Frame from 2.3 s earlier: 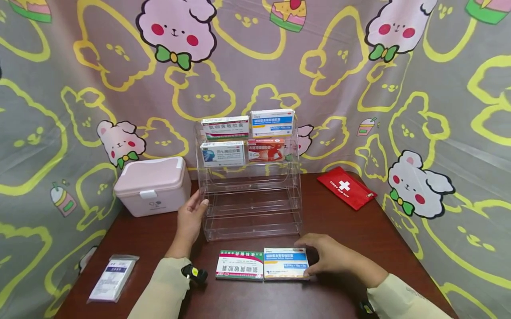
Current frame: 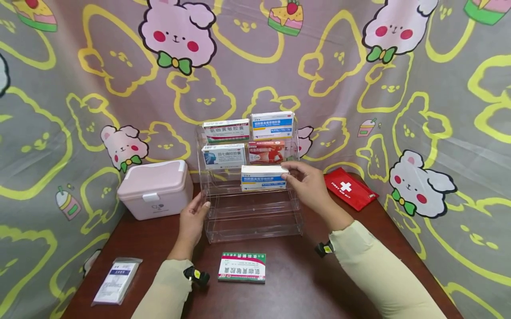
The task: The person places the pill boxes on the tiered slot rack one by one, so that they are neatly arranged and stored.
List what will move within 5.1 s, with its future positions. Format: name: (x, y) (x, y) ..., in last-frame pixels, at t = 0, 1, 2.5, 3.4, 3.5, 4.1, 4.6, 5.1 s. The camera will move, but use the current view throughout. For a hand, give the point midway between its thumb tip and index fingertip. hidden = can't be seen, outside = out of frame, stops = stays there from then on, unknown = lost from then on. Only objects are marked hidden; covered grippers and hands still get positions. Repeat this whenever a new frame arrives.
blue and white pill box: (264, 178) (237, 177) (228, 179) stops
green, red and white pill box: (242, 268) (242, 268) (242, 268) (242, 267) (242, 267) (253, 260) (268, 251) (271, 230)
right hand: (281, 171) (249, 168) (249, 222) (255, 270) (255, 270) (266, 259) (284, 245) (289, 223)

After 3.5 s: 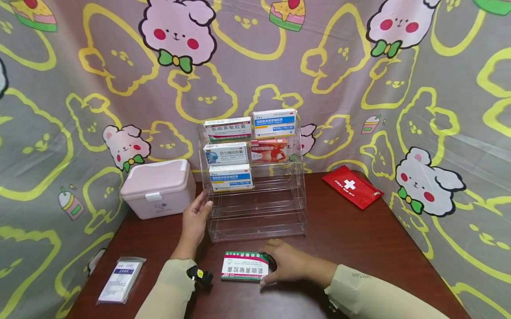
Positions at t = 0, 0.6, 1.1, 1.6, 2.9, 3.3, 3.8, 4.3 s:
green, red and white pill box: (245, 267) (256, 259) (271, 250) (274, 229) (277, 168) (268, 169) (272, 171) (272, 161)
right hand: (258, 270) (269, 259) (287, 245) (292, 222) (277, 152) (284, 156) (280, 164) (277, 152)

